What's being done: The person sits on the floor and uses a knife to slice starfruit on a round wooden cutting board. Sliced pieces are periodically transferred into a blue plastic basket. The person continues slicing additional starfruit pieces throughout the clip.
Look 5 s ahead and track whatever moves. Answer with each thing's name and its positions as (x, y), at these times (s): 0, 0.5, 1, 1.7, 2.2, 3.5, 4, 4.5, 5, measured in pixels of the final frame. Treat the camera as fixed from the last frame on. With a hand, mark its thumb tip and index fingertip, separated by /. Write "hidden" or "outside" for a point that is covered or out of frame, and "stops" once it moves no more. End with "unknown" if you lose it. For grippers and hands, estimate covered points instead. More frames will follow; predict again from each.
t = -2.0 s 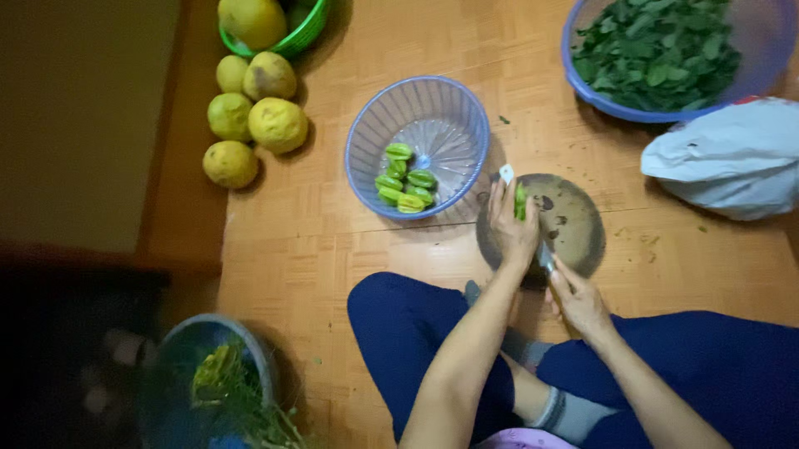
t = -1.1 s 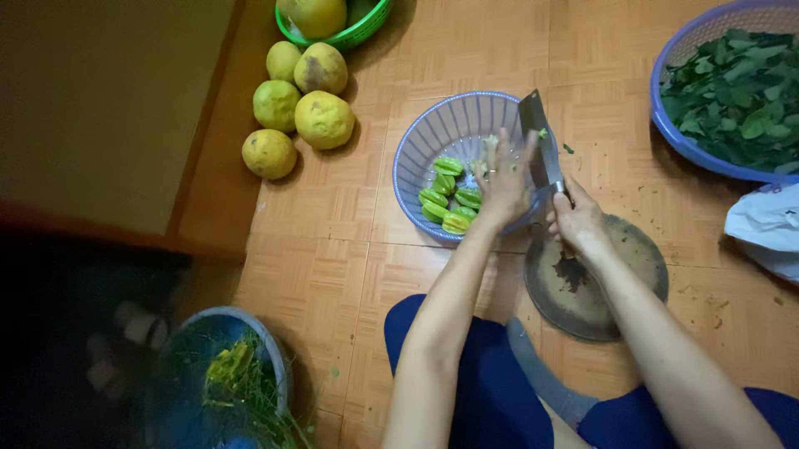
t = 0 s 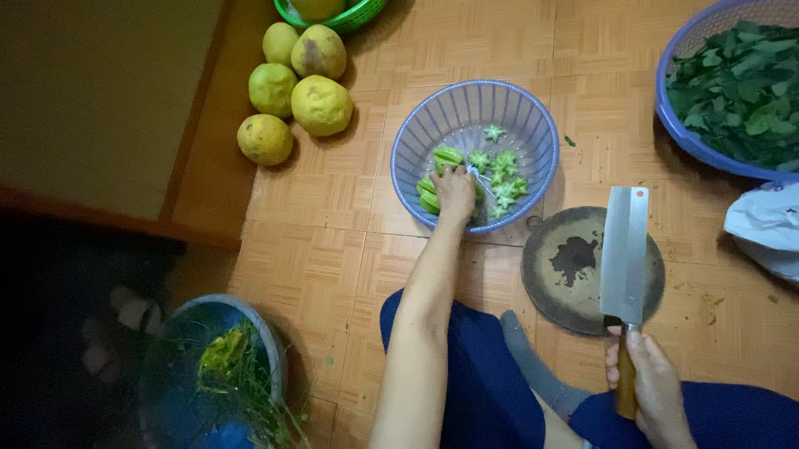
cleaver with wooden handle: (623, 289) (729, 359) (690, 376) (679, 368) (720, 402) (665, 346) (662, 326) (705, 342) (670, 377)
green starfruit: (477, 192) (510, 206) (541, 212) (596, 224) (622, 282) (642, 286) (609, 274) (611, 284) (606, 276)
left hand: (468, 179)/(469, 178) (501, 193)/(503, 190) (502, 207)/(506, 193) (602, 246)/(602, 210) (620, 295)/(628, 273) (643, 310)/(648, 290) (602, 299)/(615, 269) (610, 300)/(619, 290) (602, 298)/(613, 286)
right hand: (634, 335)/(610, 332) (733, 408)/(696, 399) (698, 431)/(668, 423) (684, 426)/(672, 426) outside/(761, 439) (672, 430)/(681, 374) (667, 400)/(683, 346) (697, 436)/(720, 380) outside/(693, 429)

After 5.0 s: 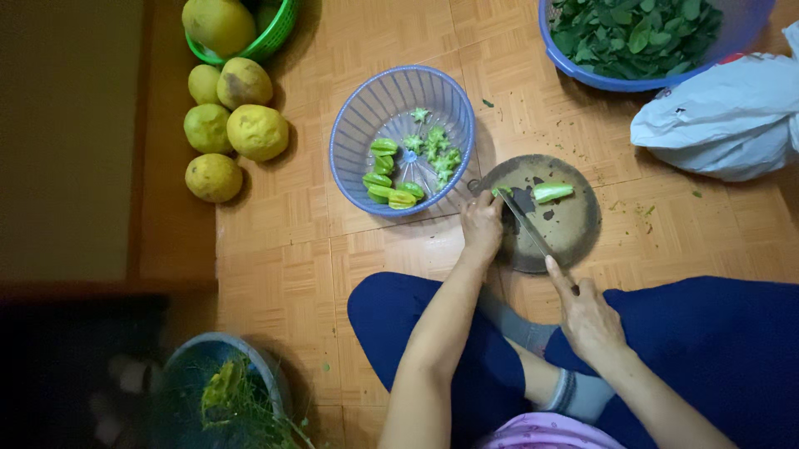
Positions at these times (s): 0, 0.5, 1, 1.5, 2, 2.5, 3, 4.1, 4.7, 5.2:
cleaver with wooden handle: (537, 237) (522, 210) (534, 243) (509, 204) (531, 238) (517, 211) (560, 220) (569, 217) (523, 236) (513, 216)
small blue slotted plastic basket: (402, 141) (402, 141) (402, 141) (402, 141) (402, 141) (402, 141) (391, 129) (451, 74) stops
green starfruit: (501, 195) (497, 194) (499, 197) (490, 192) (497, 191) (492, 190) (498, 193) (502, 196) (490, 186) (485, 190)
left hand: (496, 207)/(501, 198) (491, 206)/(500, 196) (492, 209)/(499, 199) (490, 211)/(495, 193) (493, 206)/(498, 196) (491, 206)/(498, 192) (444, 177)/(436, 187) (496, 171)/(482, 160) (482, 201)/(487, 196) (483, 203)/(490, 193)
right hand: (571, 308)/(552, 260) (537, 264)/(534, 225) (562, 311)/(550, 265) (532, 262)/(523, 223) (565, 306)/(550, 262) (546, 275)/(532, 232) (568, 270)/(579, 228) (574, 274)/(585, 233) (547, 298)/(537, 259) (538, 281)/(526, 239)

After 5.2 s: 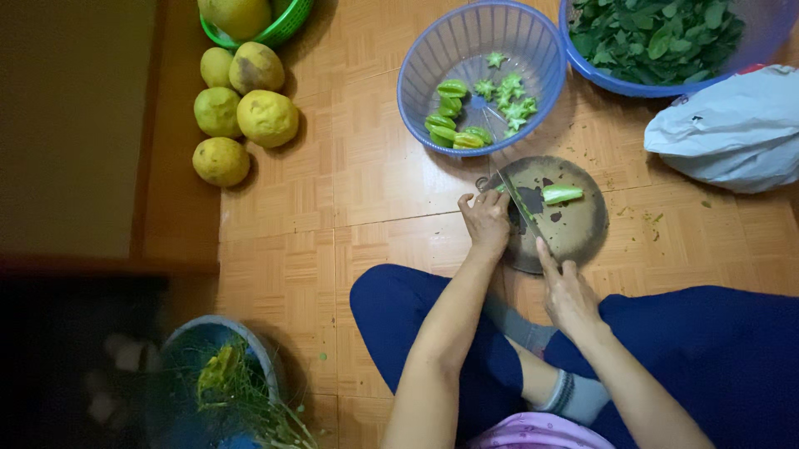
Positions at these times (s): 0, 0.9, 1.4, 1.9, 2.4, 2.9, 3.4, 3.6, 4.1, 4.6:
cleaver with wooden handle: (528, 218) (537, 241) (529, 209) (544, 236) (526, 211) (541, 232) (529, 218) (521, 207) (539, 235) (524, 213)
right hand: (550, 283)/(540, 242) (567, 306)/(554, 263) (551, 265)/(547, 228) (574, 300)/(564, 261) (549, 270)/(540, 233) (570, 297)/(561, 257) (556, 279)/(542, 238) (544, 264)/(535, 229) (565, 298)/(557, 259) (550, 271)/(537, 232)

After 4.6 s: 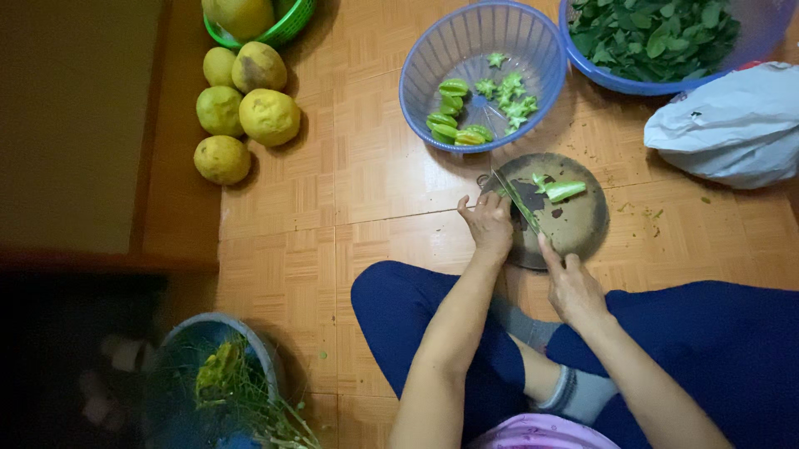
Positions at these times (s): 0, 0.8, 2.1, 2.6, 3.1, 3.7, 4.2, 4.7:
cleaver with wooden handle: (528, 217) (575, 209) (529, 240) (520, 234) (524, 218) (527, 238) (527, 228) (528, 246)
left hand: (501, 207)/(509, 203) (557, 226)/(570, 211) (497, 210)/(501, 201) (491, 216)/(499, 206) (491, 204)/(499, 197) (491, 212)/(498, 202) (492, 204)/(498, 196) (493, 211)/(497, 204)
right hand: (554, 276)/(541, 237) (605, 261)/(619, 234) (560, 310)/(549, 267) (546, 310)/(535, 259) (539, 274)/(537, 237) (560, 310)/(545, 261) (549, 287)/(544, 250) (559, 317)/(546, 271)

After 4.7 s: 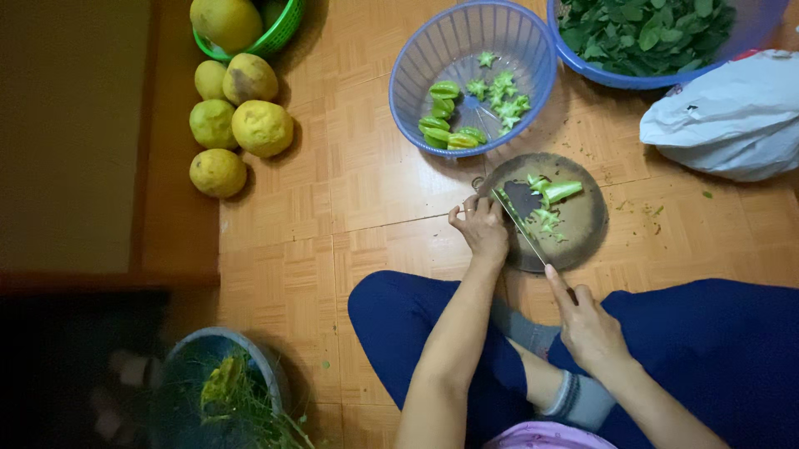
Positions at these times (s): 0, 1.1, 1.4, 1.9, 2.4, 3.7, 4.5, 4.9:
cleaver with wooden handle: (532, 244) (532, 243) (520, 223) (541, 229) (525, 226) (528, 218) (591, 230) (634, 255)
left hand: (495, 210)/(499, 202) (495, 203)/(497, 194) (495, 207)/(499, 196) (492, 199)/(497, 192) (494, 203)/(498, 198) (497, 201)/(496, 199) (560, 221)/(602, 208) (539, 216)/(570, 185)
right hand: (566, 315)/(551, 269) (558, 311)/(550, 271) (550, 291)/(534, 247) (570, 292)/(561, 255) (559, 296)/(540, 249) (549, 261)/(546, 226) (615, 276)/(625, 251) (680, 318)/(702, 288)

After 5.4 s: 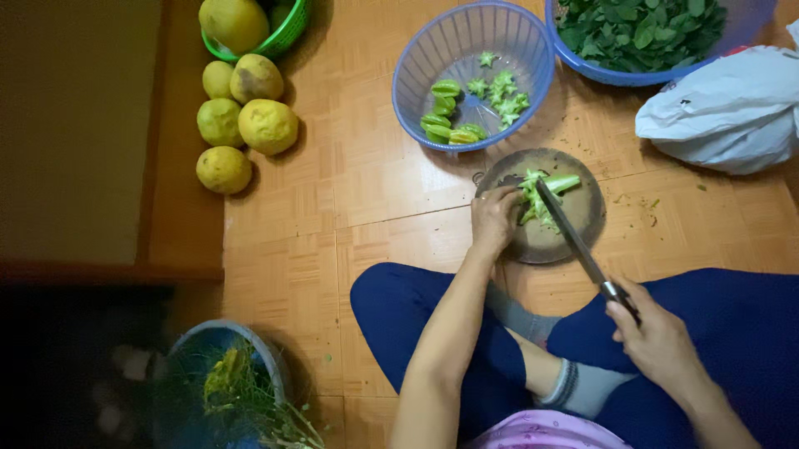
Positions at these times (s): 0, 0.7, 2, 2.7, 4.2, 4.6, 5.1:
cleaver with wooden handle: (582, 252) (563, 244) (530, 225) (517, 219) (539, 244) (520, 220) (540, 241)
green starfruit: (516, 196) (496, 195) stops
left hand: (515, 207)/(519, 196) (496, 203)/(491, 198) (498, 207)/(496, 206) (495, 210)/(495, 207) (501, 208)/(501, 202) stops
right hand: (611, 308)/(613, 279) (587, 288)/(589, 261) (557, 287)/(551, 251) (547, 279)/(537, 245) (580, 306)/(562, 265) (554, 278)/(540, 243) (578, 304)/(563, 264)

